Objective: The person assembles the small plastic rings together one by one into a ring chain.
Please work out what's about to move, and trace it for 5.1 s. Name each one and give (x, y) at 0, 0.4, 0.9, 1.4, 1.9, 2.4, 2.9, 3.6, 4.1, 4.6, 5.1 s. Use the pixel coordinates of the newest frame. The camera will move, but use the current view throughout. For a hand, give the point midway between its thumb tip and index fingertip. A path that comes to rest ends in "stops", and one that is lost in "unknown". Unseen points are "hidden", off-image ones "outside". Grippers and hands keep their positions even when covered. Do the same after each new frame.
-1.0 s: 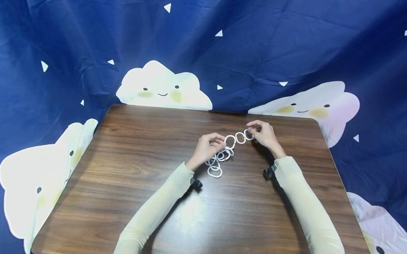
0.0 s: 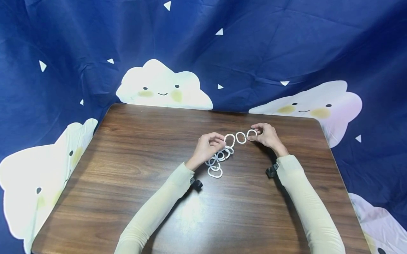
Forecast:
small white plastic ring: (252, 135) (253, 137) (252, 138) (246, 137) (239, 138) (236, 138) (233, 138) (231, 137) (234, 137) (234, 138) (233, 141)
right hand: (254, 133) (260, 133) (262, 135) (255, 134) (250, 135) (245, 136) (242, 137) (242, 134) (243, 131) (242, 132) (239, 134)

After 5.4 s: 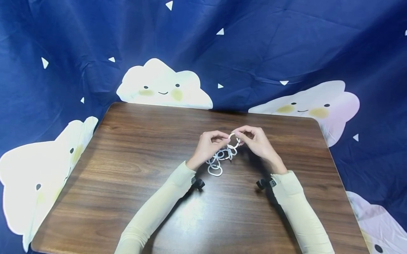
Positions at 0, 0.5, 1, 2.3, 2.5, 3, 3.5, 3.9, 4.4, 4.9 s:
right hand: (239, 133) (243, 129) (246, 128) (244, 135) (244, 134) (251, 134) (253, 137) (253, 138) (251, 135) (246, 134)

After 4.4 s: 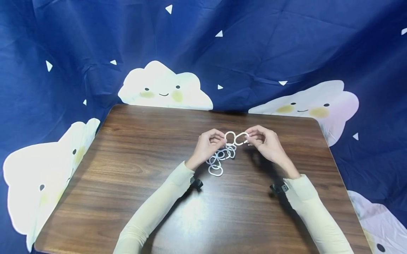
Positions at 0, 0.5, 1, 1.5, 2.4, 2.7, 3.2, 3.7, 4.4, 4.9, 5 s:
white plastic ring chain: (221, 155) (221, 154) (221, 154) (222, 154) (223, 154) (225, 154) (230, 153) (231, 152) (233, 151) stops
small white plastic ring: (230, 138) (230, 138) (230, 139) (230, 140) (234, 142) (236, 144) (243, 142) (248, 141) (253, 141) stops
small white plastic ring: (241, 139) (236, 135) (234, 137) (235, 135) (236, 134) (241, 134) (247, 133) (253, 133) (259, 133) (262, 132) (263, 133)
left hand: (230, 139) (231, 140) (230, 140) (230, 140) (234, 141) (236, 141) (231, 155) (227, 176) (225, 171) (215, 153) (211, 150)
right hand: (250, 135) (246, 134) (242, 134) (244, 133) (245, 130) (247, 128) (252, 127) (258, 127) (264, 126) (267, 126) (268, 126)

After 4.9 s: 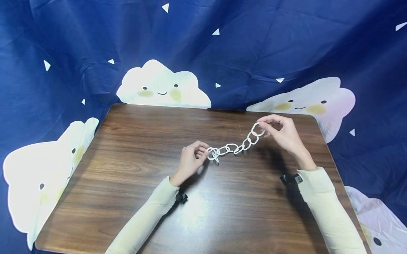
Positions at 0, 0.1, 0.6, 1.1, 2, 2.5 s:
white plastic ring chain: (232, 148) (233, 148) (232, 148) (228, 142) (223, 143) (221, 144)
small white plastic ring: (253, 138) (254, 138) (262, 137) (264, 135) (257, 144) (254, 144)
small white plastic ring: (259, 129) (260, 129) (271, 129) (277, 130) (270, 143) (266, 144)
left hand: (213, 150) (210, 148) (194, 138) (183, 137) (176, 138) (177, 137)
right hand: (264, 123) (265, 123) (278, 123) (286, 124) (280, 141) (276, 142)

